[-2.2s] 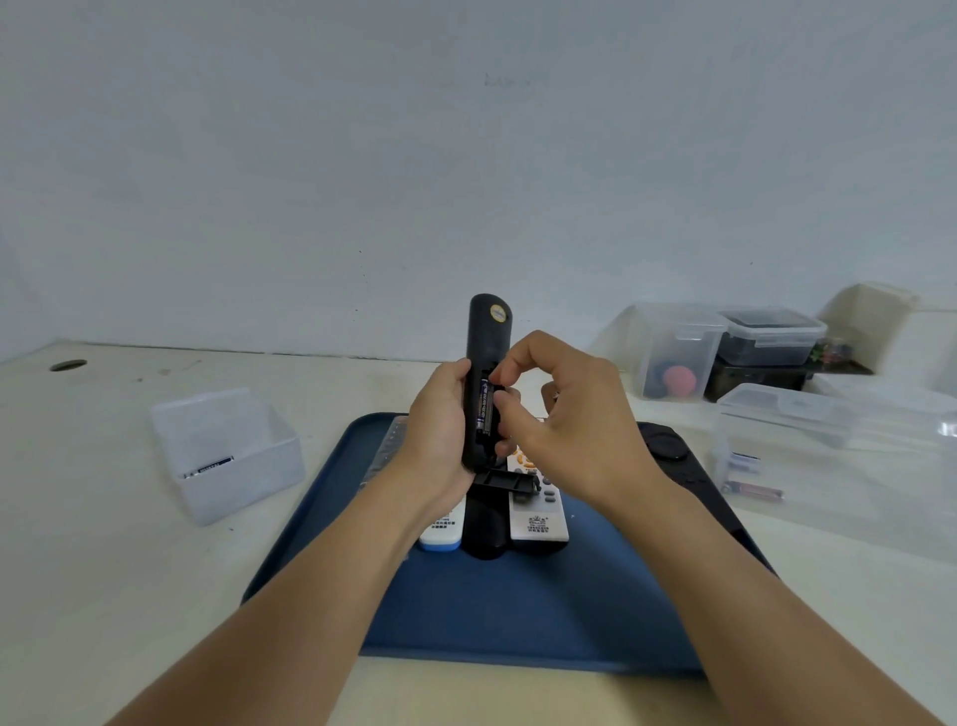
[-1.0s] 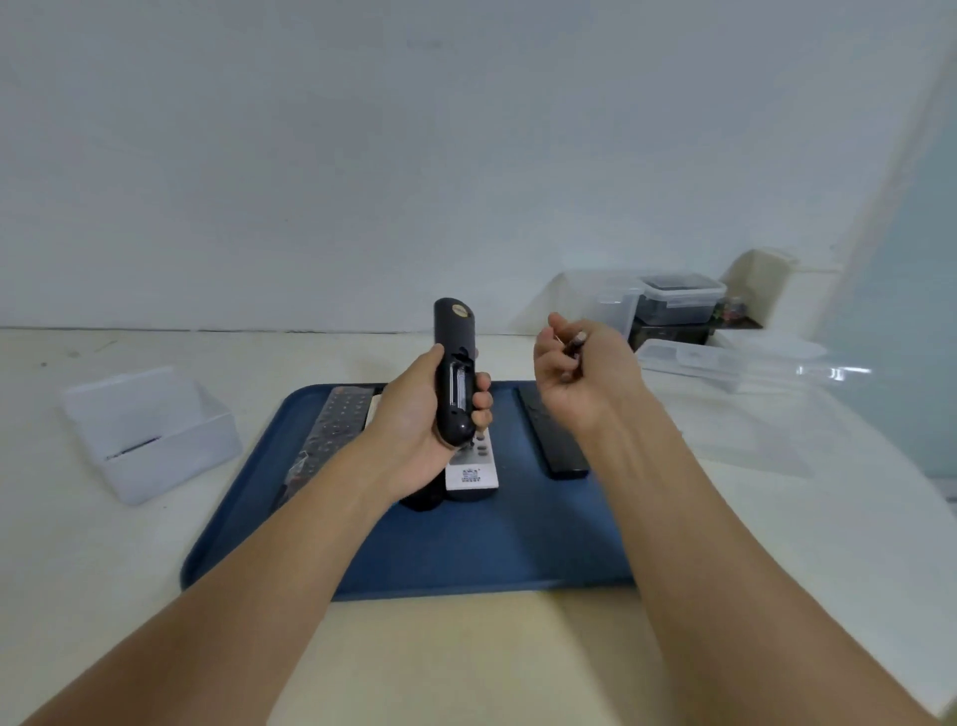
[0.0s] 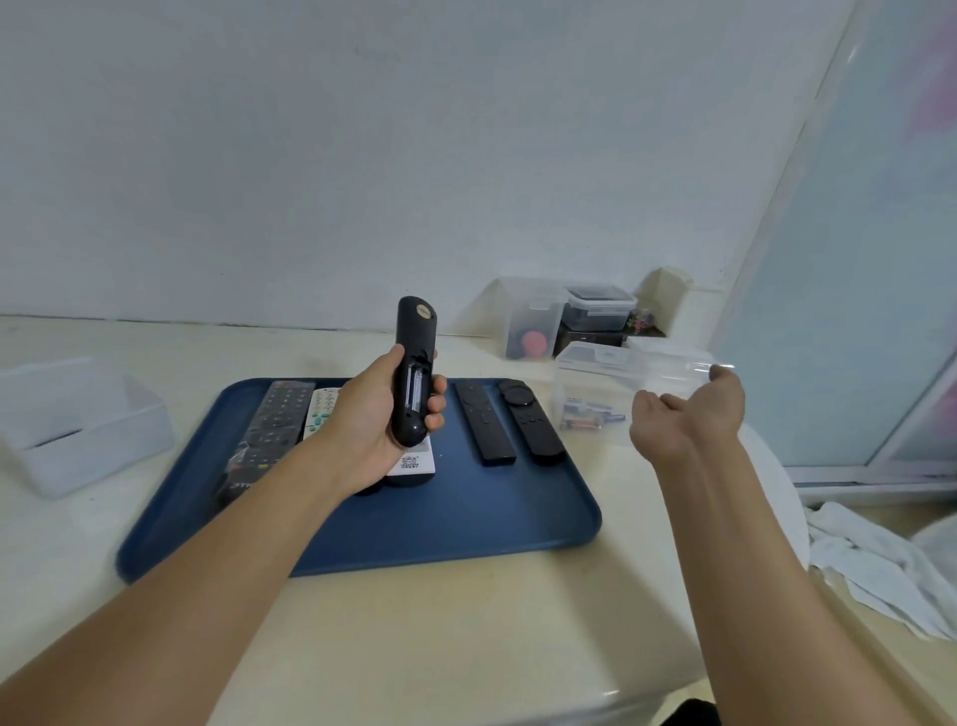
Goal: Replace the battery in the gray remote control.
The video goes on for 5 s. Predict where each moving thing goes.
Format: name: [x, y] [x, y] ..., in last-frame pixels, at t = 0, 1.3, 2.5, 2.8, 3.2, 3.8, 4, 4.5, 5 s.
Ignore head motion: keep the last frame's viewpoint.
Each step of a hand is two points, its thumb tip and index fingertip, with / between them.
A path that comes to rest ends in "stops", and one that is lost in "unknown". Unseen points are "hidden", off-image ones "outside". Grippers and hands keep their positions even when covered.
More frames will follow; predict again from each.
gray remote with black back: [413, 371] outside outside outside outside outside outside [170, 351] [379, 353]
small translucent battery box: [82, 427] [74, 423] [67, 422] [76, 421] [84, 417] [78, 406] [81, 418] stops
pair of blue AAA batteries: hidden hidden hidden hidden hidden [117, 400] [143, 398] [292, 355] [408, 336]
left hand: [407, 348]/[438, 355] [42, 478]/[31, 394] [55, 494]/[30, 393] [57, 499]/[38, 391] [62, 492]/[42, 389] [48, 454]/[12, 380] [47, 438]/[12, 389] [164, 319]/[225, 328] [373, 336]/[405, 342]
right hand: [702, 365]/[672, 396] [166, 410]/[114, 382] [152, 433]/[126, 401] [147, 424]/[147, 420] [152, 425]/[158, 417] [119, 399]/[131, 418] [137, 397]/[132, 399] [290, 345]/[279, 331] [406, 345]/[403, 325]

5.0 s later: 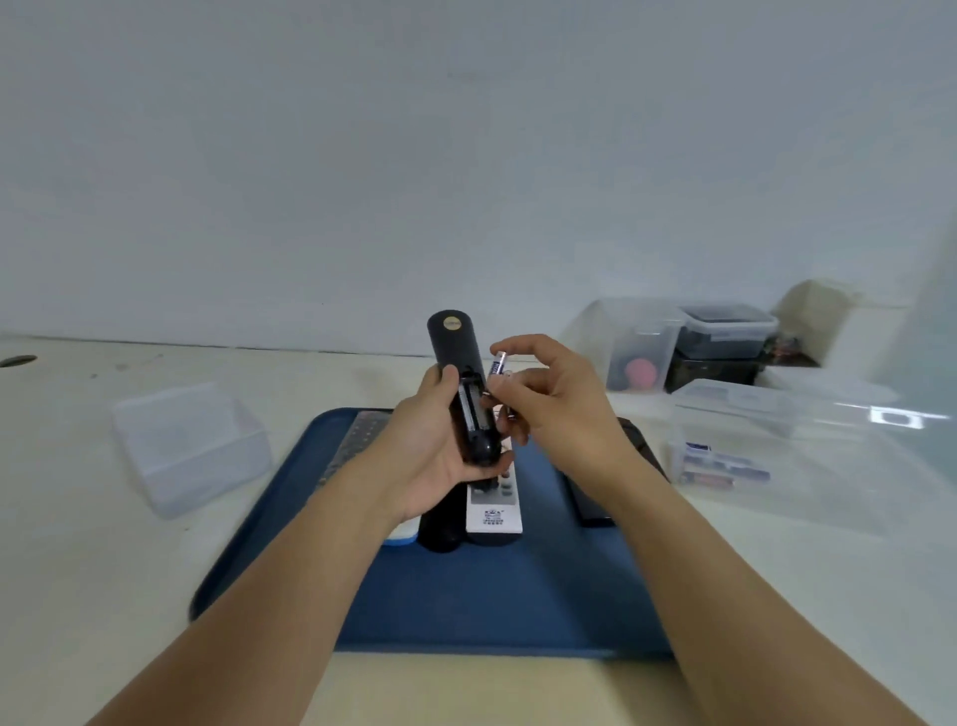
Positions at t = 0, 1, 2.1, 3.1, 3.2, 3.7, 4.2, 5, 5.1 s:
gray remote with black back: [465, 388] [450, 386] [443, 385] [403, 369] [408, 371] [416, 357] [419, 358] [456, 400] [458, 398]
black battery cover with white label: [484, 484] [484, 484] [484, 484] [484, 484] [465, 469] [467, 388] [474, 380] [475, 412] [475, 409]
pair of blue AAA batteries: [496, 370] hidden [456, 393] [417, 373] [425, 377] [436, 372] [438, 374] hidden hidden
left hand: [458, 369]/[494, 375] [459, 376]/[469, 377] [458, 365]/[481, 361] [421, 364]/[431, 343] [426, 366]/[438, 348] [439, 354]/[444, 318] [429, 346]/[444, 318] [475, 360]/[511, 385] [480, 363]/[511, 380]
right hand: [494, 380]/[491, 358] [454, 400]/[456, 406] [462, 402]/[461, 391] [451, 484]/[468, 463] [458, 477]/[472, 474] [472, 392]/[462, 402] [482, 381]/[471, 390] [479, 387]/[480, 367] [477, 387]/[475, 366]

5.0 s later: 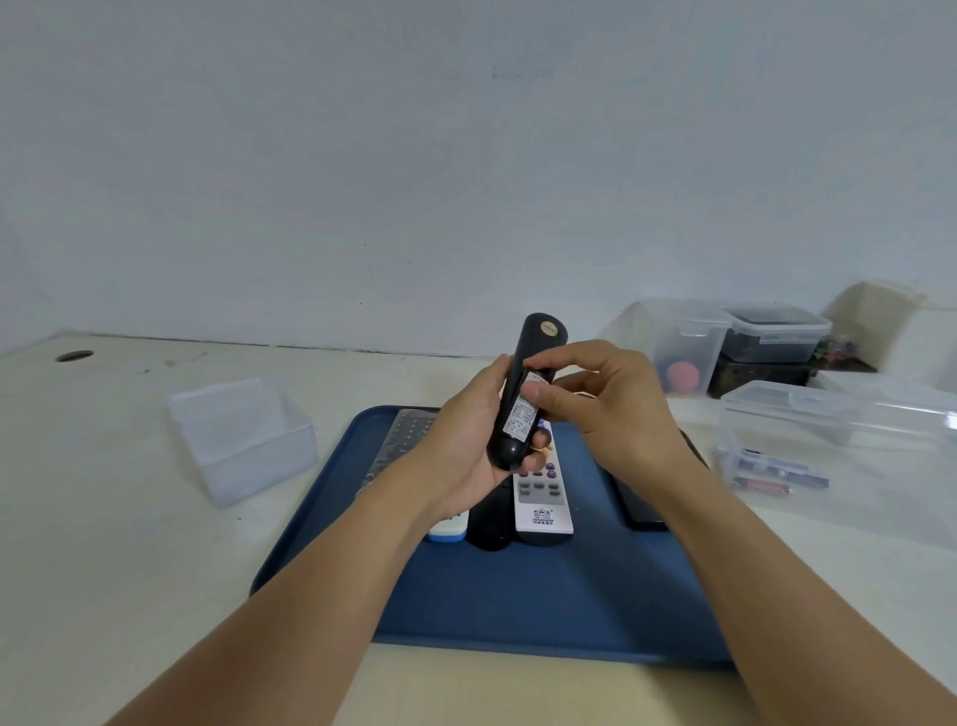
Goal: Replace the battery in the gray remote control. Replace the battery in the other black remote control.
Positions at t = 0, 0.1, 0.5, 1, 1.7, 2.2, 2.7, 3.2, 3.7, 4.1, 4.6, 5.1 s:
gray remote with black back: [525, 391] [524, 389] [527, 379] [531, 374] [608, 426] [602, 470] [630, 479] stops
long black remote with white face: [541, 486] [541, 486] [541, 486] [541, 486] [541, 486] [541, 486] [541, 486] [581, 414] [547, 362] [581, 371] [555, 451] [545, 444]
plain black battery cover: hidden hidden hidden hidden hidden hidden hidden hidden [611, 365] [645, 368] [627, 367] [642, 462]
pair of purple AAA batteries: hidden hidden hidden hidden hidden hidden hidden hidden hidden hidden [576, 394] [564, 373]
left hand: [523, 356]/[560, 383] [528, 360]/[558, 378] [528, 367]/[554, 353] [524, 363]/[546, 346] [516, 404]/[528, 388] [502, 451]/[515, 435] [513, 456]/[518, 448] [510, 454]/[506, 428] [540, 354]/[547, 361] [516, 341]/[555, 360] [557, 419]/[568, 418] [557, 389]/[557, 395]
right hand: [527, 384]/[529, 363] [525, 384]/[525, 363] [522, 394]/[530, 350] [507, 410]/[516, 359] [574, 413]/[589, 409] [565, 465]/[597, 446] [525, 448]/[570, 448] [582, 387]/[589, 410] [557, 363]/[574, 364] [600, 350]/[609, 351] [596, 373]/[602, 373] [639, 394]/[661, 398]

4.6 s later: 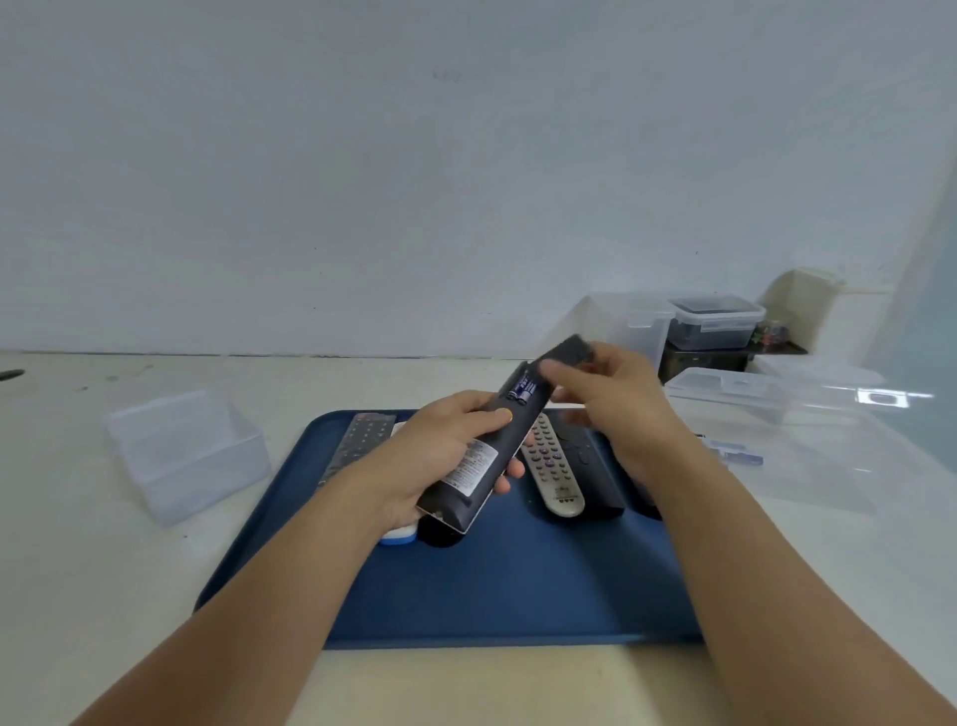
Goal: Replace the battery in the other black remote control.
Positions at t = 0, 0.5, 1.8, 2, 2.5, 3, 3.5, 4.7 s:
long black remote with white face: [487, 446] [476, 441] [483, 451] [482, 456] [481, 451] [472, 347] [465, 360] [459, 365]
plain black battery cover: [564, 361] [586, 451] stops
pair of purple AAA batteries: [523, 389] [510, 369] [519, 381] [519, 388] [522, 379] [489, 389] [458, 405] [490, 412]
left hand: [506, 414]/[517, 413] [504, 385]/[506, 391] [518, 397]/[525, 392] [516, 398]/[521, 398] [516, 387]/[526, 397] [458, 335]/[472, 322] [448, 351]/[463, 310] [445, 359]/[447, 317]
right hand: [542, 368]/[548, 367] [585, 386]/[607, 388] [532, 354]/[523, 348] [531, 353]/[521, 348] [568, 365]/[547, 361] [480, 364]/[478, 408] [482, 392]/[484, 382] [495, 385]/[494, 376]

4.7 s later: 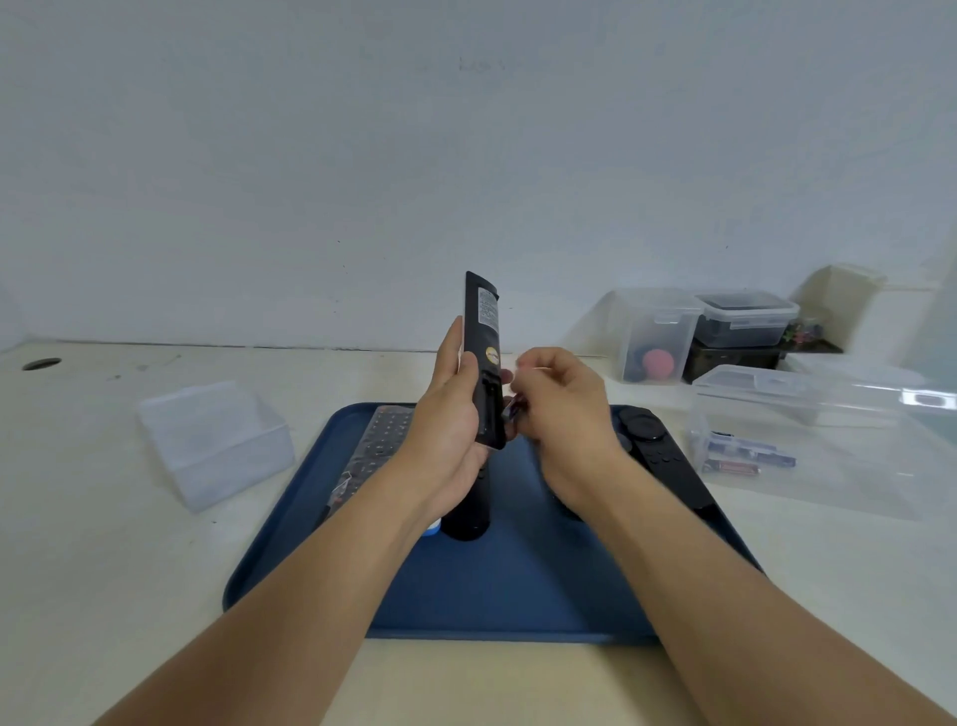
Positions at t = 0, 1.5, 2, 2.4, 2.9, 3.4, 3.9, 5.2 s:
long black remote with white face: [484, 359] [542, 377] [333, 300] [101, 365] [123, 382] [115, 384] [116, 384] [129, 382]
small translucent battery box: [217, 443] [217, 443] [217, 443] [217, 443] [233, 434] [225, 428] stops
pair of purple AAA batteries: [516, 407] hidden [776, 481] stops
left hand: [470, 353]/[472, 312] [523, 369]/[539, 324] [367, 323]/[367, 320] [180, 425]/[133, 426] [197, 444]/[169, 416] [185, 456]/[173, 416] [198, 457]/[166, 421] [199, 445]/[166, 415]
right hand: [520, 381]/[520, 371] outside/[857, 417] [395, 388]/[376, 386] [274, 458]/[246, 445] [250, 444]/[218, 407] [237, 465]/[241, 451] [279, 450]/[273, 466] [241, 477]/[223, 487]

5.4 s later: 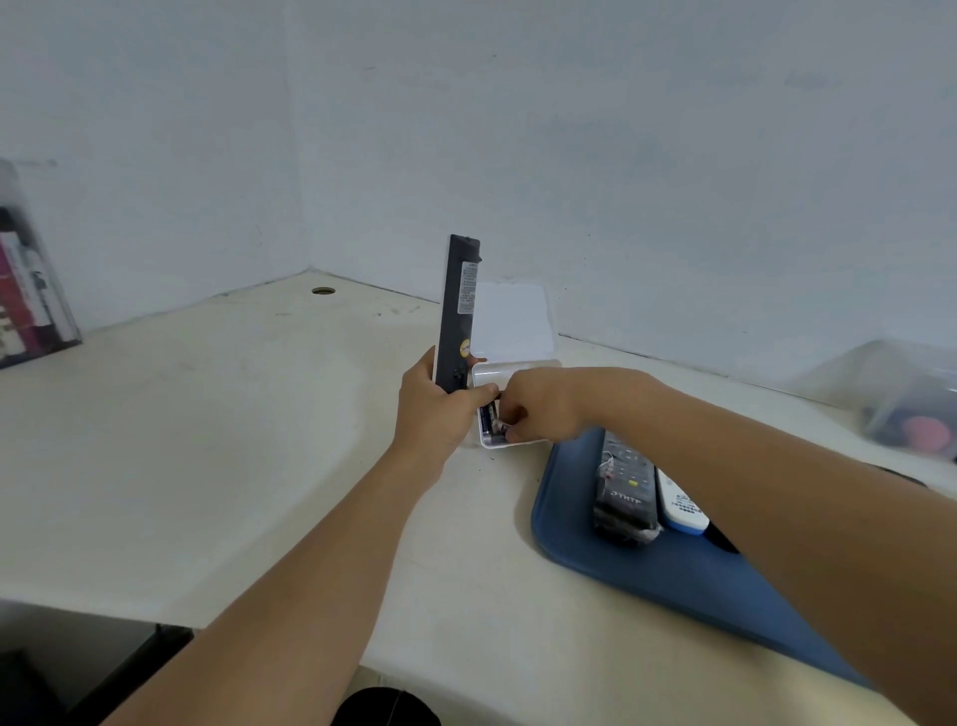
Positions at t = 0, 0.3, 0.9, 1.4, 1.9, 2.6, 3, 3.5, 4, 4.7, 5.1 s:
long black remote with white face: [456, 329] [454, 328] [432, 320] [738, 354] [744, 380] [775, 393] [785, 391] [759, 383] [761, 374] [751, 373] [771, 373]
small translucent battery box: [513, 382] [513, 383] [506, 401] stops
blue AAA battery: hidden [514, 379] [605, 381] [793, 417] [810, 431] [799, 430] [787, 448] [772, 435] [757, 422] [753, 426] hidden
blue AAA battery: hidden [510, 394] [624, 390] [822, 411] [813, 461] [823, 413] [813, 429] [838, 425] [862, 421] [790, 418] [789, 426]
left hand: [490, 394]/[477, 363] [491, 384]/[475, 360] [481, 352]/[451, 355] [786, 400]/[779, 396] [800, 418]/[782, 413] [773, 381]/[818, 422] [783, 390]/[815, 421] [775, 398]/[804, 408] [769, 386]/[795, 393] [767, 392]/[782, 394] [791, 409]/[798, 400]
right hand: [512, 429]/[527, 436] [523, 388]/[530, 401] [617, 392]/[603, 400] [797, 416]/[796, 426] [801, 436]/[784, 409] [800, 417]/[822, 415] [787, 424]/[810, 431] [783, 427]/[777, 450] [861, 388]/[839, 392] [794, 438]/[790, 433] [800, 445]/[796, 444]

